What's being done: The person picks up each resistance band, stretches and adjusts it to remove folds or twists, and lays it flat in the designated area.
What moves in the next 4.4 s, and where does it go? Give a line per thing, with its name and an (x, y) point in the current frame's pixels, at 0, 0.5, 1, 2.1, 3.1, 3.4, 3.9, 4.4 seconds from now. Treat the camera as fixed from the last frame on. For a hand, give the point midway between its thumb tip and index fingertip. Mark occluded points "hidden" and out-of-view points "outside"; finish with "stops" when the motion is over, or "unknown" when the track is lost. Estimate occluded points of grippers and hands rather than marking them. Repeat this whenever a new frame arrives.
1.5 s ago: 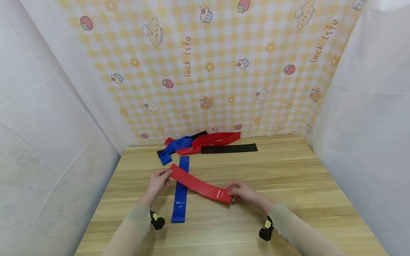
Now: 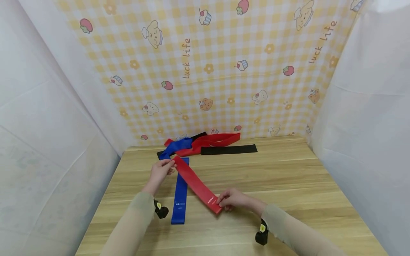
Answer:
left hand: (171, 161) (173, 160) (177, 156) (186, 153) (191, 156) (192, 158) stops
right hand: (216, 207) (211, 213) (206, 217) (192, 221) stops

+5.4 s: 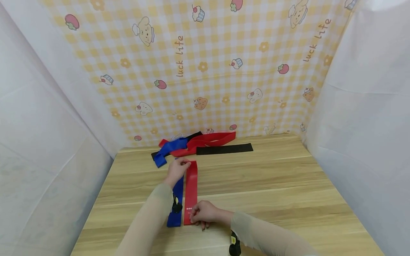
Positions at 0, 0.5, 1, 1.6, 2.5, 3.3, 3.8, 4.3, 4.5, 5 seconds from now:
left hand: (188, 163) (189, 168) (188, 168) (188, 167) (191, 169) (197, 164) (198, 166) (198, 169) (198, 169) (197, 163)
right hand: (188, 224) (188, 224) (188, 223) (188, 224) (209, 193) (248, 159) (246, 157) (244, 155) (244, 152) (227, 154)

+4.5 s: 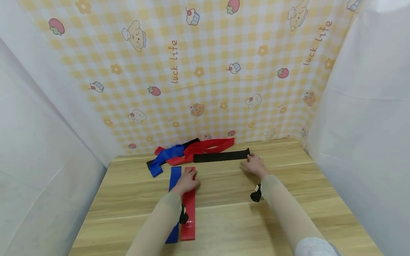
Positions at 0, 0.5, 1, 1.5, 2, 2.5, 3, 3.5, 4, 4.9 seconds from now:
black resistance band: (222, 156) (220, 157) (217, 160) (210, 162) (205, 162) (200, 160) (195, 165) (199, 168) (205, 182) (209, 192)
left hand: (195, 177) (195, 172) (197, 169) (195, 170) (193, 164) (188, 160) (183, 171) (182, 181) (183, 198) (179, 209)
right hand: (243, 159) (226, 161) (205, 175) (195, 184) (197, 179) (196, 166) (201, 160) (208, 159) (222, 165) (234, 176)

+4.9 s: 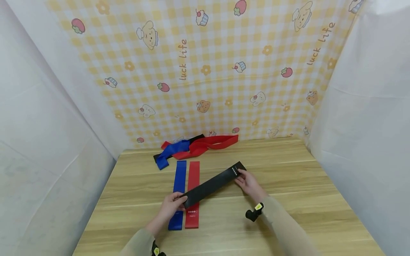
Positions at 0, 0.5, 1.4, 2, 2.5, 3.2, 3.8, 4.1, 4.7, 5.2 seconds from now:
black resistance band: (213, 184) (212, 190) (209, 191) (207, 193) (205, 193) (206, 192) (205, 189) stops
left hand: (184, 199) (180, 200) (171, 194) (168, 188) (167, 184) (171, 177) (173, 168) (174, 166) (176, 163) (180, 159)
right hand: (237, 171) (239, 176) (238, 182) (235, 191) (233, 193) (234, 200) (232, 206) (229, 210) (225, 216) (220, 219)

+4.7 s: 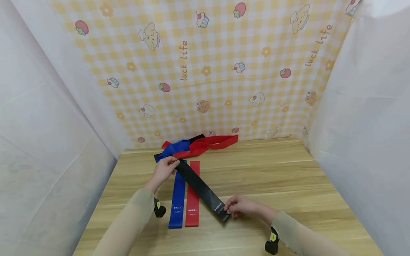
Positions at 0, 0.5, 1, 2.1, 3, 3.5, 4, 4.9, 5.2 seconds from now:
left hand: (176, 162) (180, 158) (181, 156) (187, 152) (194, 151) (196, 150) (198, 152) (201, 154) (201, 154)
right hand: (225, 214) (220, 217) (217, 219) (213, 220) (211, 223) stops

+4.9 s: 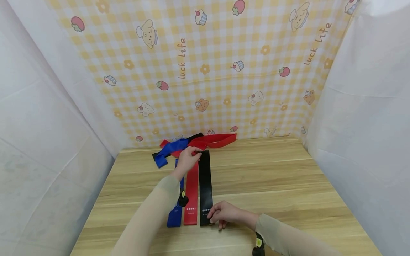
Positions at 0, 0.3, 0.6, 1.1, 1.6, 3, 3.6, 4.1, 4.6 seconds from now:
left hand: (200, 153) (200, 153) (200, 153) (201, 155) (202, 158) (203, 168) (203, 170) (203, 166) (204, 169)

